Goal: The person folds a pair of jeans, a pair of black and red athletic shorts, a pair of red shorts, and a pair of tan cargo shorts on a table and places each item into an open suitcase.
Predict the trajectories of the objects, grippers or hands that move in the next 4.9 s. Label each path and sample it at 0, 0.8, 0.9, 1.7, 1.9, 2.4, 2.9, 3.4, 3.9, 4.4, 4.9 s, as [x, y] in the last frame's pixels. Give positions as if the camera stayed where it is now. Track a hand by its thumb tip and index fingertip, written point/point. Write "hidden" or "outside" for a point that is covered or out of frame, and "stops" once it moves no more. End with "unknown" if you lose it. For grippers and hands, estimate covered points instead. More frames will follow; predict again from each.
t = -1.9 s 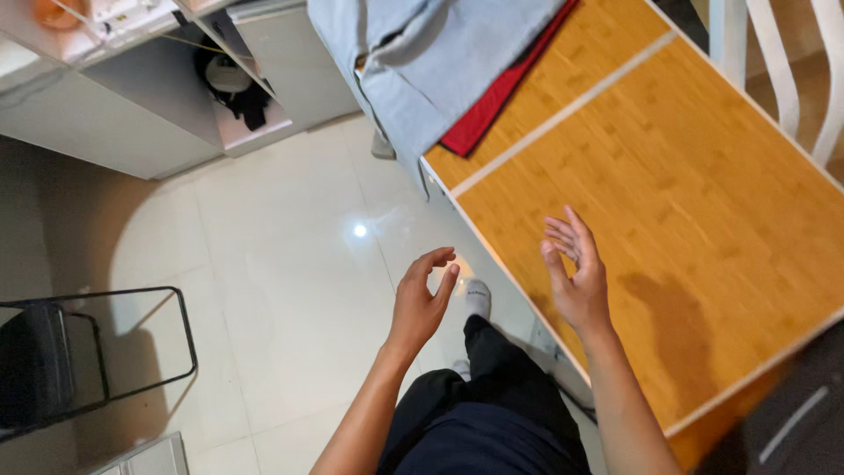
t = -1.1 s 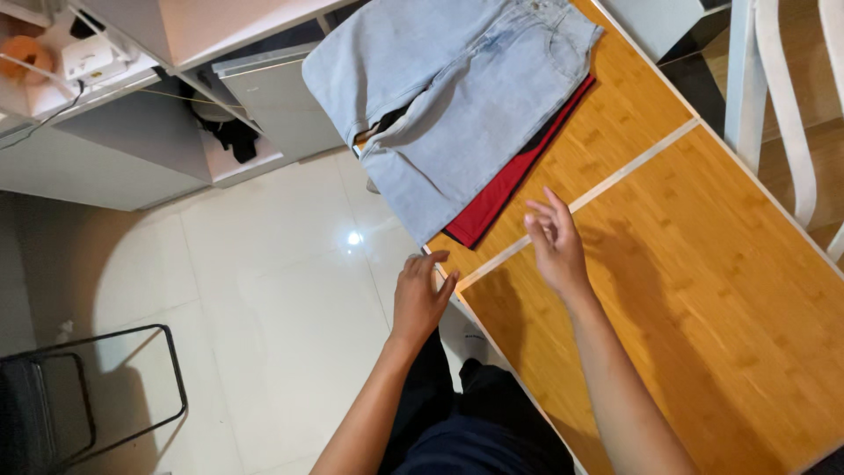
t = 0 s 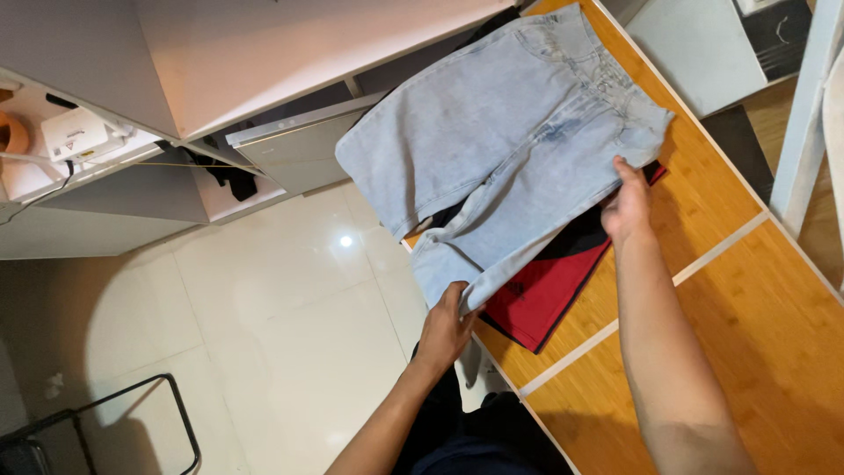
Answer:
light blue jeans: [508, 152] [505, 125] [507, 115] [468, 121] [478, 122] [492, 112] [476, 108] [476, 116] [481, 125] [455, 176] [634, 276]
left hand: [478, 308]/[466, 289] [354, 275]/[360, 261] [351, 264]/[354, 249] [300, 170]/[311, 176] [316, 174]/[319, 178] [402, 105]/[387, 88] [405, 95]/[394, 97] [394, 99]/[389, 109] [413, 122]/[400, 117] [365, 156]/[368, 154] [534, 253]/[520, 238]
right hand: [616, 159]/[618, 150] [624, 96]/[625, 88] [631, 82]/[628, 72] outside/[525, 1] outside [505, 140]/[553, 135] [455, 148]/[463, 148] [466, 156]/[471, 154] [518, 116]/[513, 115] [570, 149]/[525, 137] [818, 345]/[768, 291]

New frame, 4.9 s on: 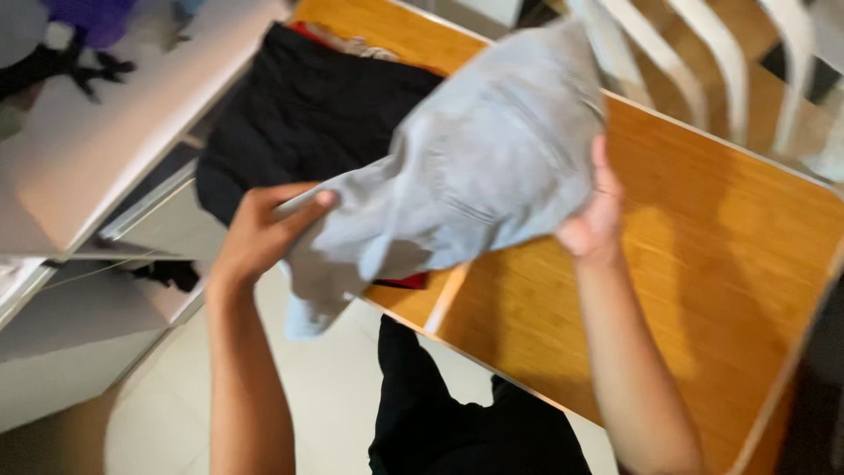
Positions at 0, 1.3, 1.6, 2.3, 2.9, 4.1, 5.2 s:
light blue jeans: [462, 178] [660, 237] [675, 239] [583, 240] [583, 240] [583, 240] [585, 251]
left hand: [329, 200]/[330, 197] [448, 226]/[424, 207] [420, 215]/[392, 193] [466, 210]/[451, 191] [394, 210]/[374, 189] [416, 209]/[407, 184] [531, 281]/[512, 252]
right hand: [598, 144]/[551, 127] outside outside [758, 281]/[767, 271] [688, 239]/[709, 218] [698, 242]/[722, 221] [784, 281]/[830, 321]

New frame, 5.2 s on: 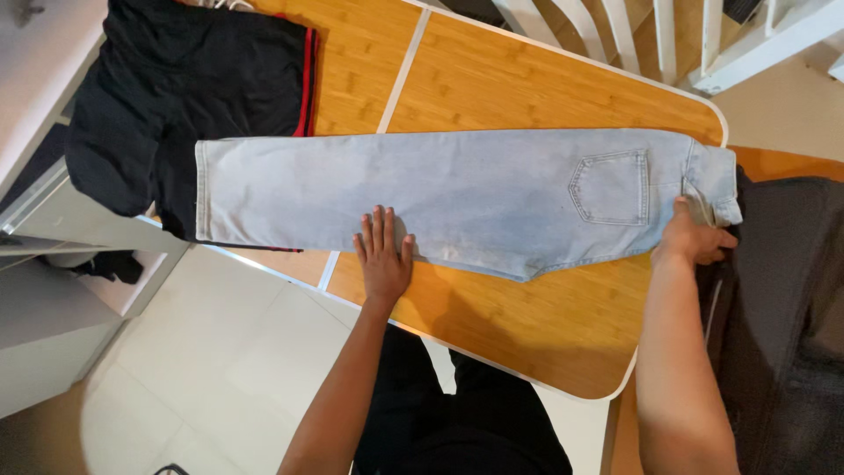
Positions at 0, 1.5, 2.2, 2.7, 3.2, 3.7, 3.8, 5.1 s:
light blue jeans: [475, 198] [528, 202] [523, 204] [534, 208] [517, 193] [478, 190] [475, 187] [499, 213]
left hand: [408, 236]/[386, 209] [487, 251]/[479, 218] [519, 256]/[512, 221] [668, 227]/[659, 200] [628, 212]/[624, 197] [575, 198]/[568, 182] [561, 199]/[557, 183] [276, 240]/[236, 256]
right hand: [678, 201]/[727, 236] [770, 197]/[787, 177] [716, 207]/[746, 185] [750, 207]/[773, 190] [707, 210]/[731, 182] [606, 232]/[614, 200] [622, 206]/[634, 176] [507, 254]/[527, 231]

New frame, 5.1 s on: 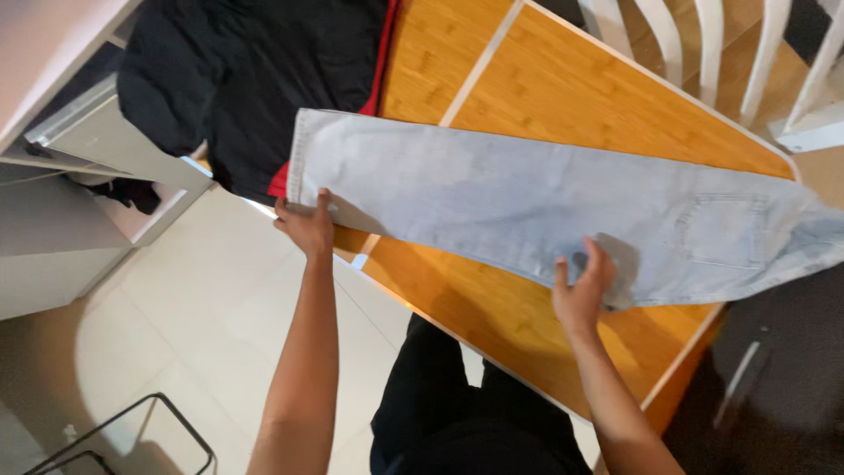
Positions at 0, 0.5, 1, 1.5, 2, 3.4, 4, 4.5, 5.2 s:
light blue jeans: [561, 214] [552, 197] [592, 199] [615, 202] [600, 193] [660, 218] [667, 233] [671, 229] [577, 208]
left hand: [327, 193]/[283, 200] [308, 174]/[286, 170] [377, 171]/[367, 160] [479, 201]/[477, 185] [422, 158]/[397, 142] [521, 198]/[504, 177] [546, 213]/[530, 203] [557, 200]/[544, 193] [508, 173]/[518, 174]
right hand: [565, 259]/[593, 240] [512, 238]/[517, 224] [530, 249]/[530, 243] [524, 248]/[525, 242] [487, 170]/[500, 168] [600, 186]/[608, 174] [706, 245]/[758, 258] [776, 246]/[760, 232] [592, 252]/[600, 220]

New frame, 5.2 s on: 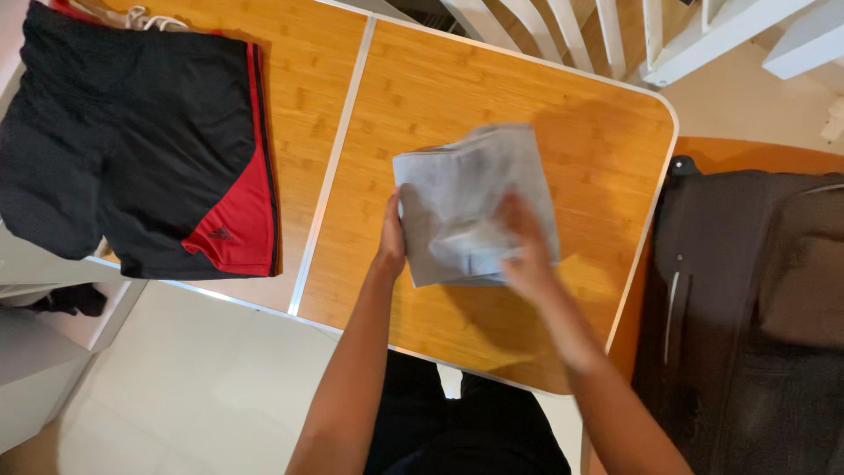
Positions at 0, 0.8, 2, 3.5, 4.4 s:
light blue jeans: [475, 207] [457, 213] [474, 287] [792, 362] [783, 366]
left hand: [402, 196]/[417, 192] [408, 221]/[423, 221] [431, 301]/[437, 293] [838, 433]/[782, 376] outside
right hand: [501, 244]/[495, 213] [471, 224]/[491, 191] [529, 314]/[538, 288] outside outside

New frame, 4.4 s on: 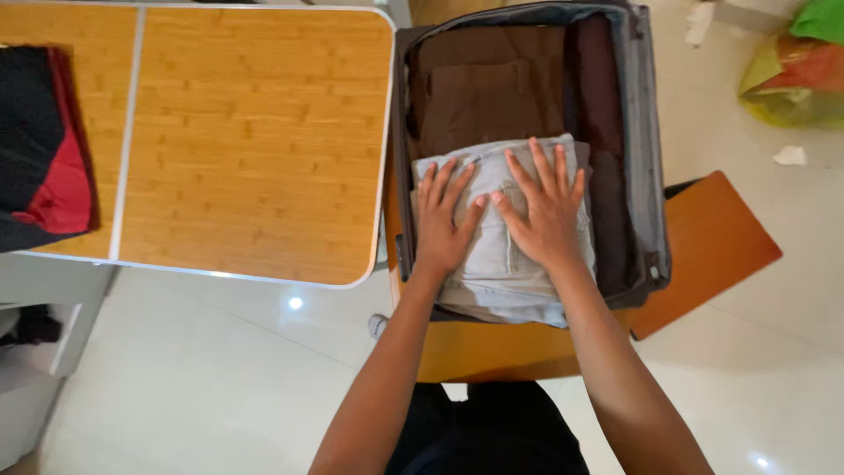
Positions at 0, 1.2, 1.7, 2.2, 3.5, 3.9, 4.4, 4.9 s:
light blue jeans: [501, 227] [513, 195] [513, 195] [513, 195] hidden hidden hidden hidden
black and red athletic shorts: [40, 148] [40, 148] [40, 148] [40, 148] [40, 148] [40, 148] [51, 173] [59, 163]
left hand: [482, 196]/[472, 163] [467, 260]/[446, 212] [260, 358]/[235, 337] [136, 418]/[123, 402] outside outside [68, 218]/[58, 206] [66, 226]/[59, 213]
right hand: [494, 194]/[507, 150] [493, 249]/[528, 200] [288, 334]/[282, 302] [141, 390]/[136, 368] outside [59, 152]/[74, 136] [60, 72]/[83, 79] [114, 69]/[125, 66]

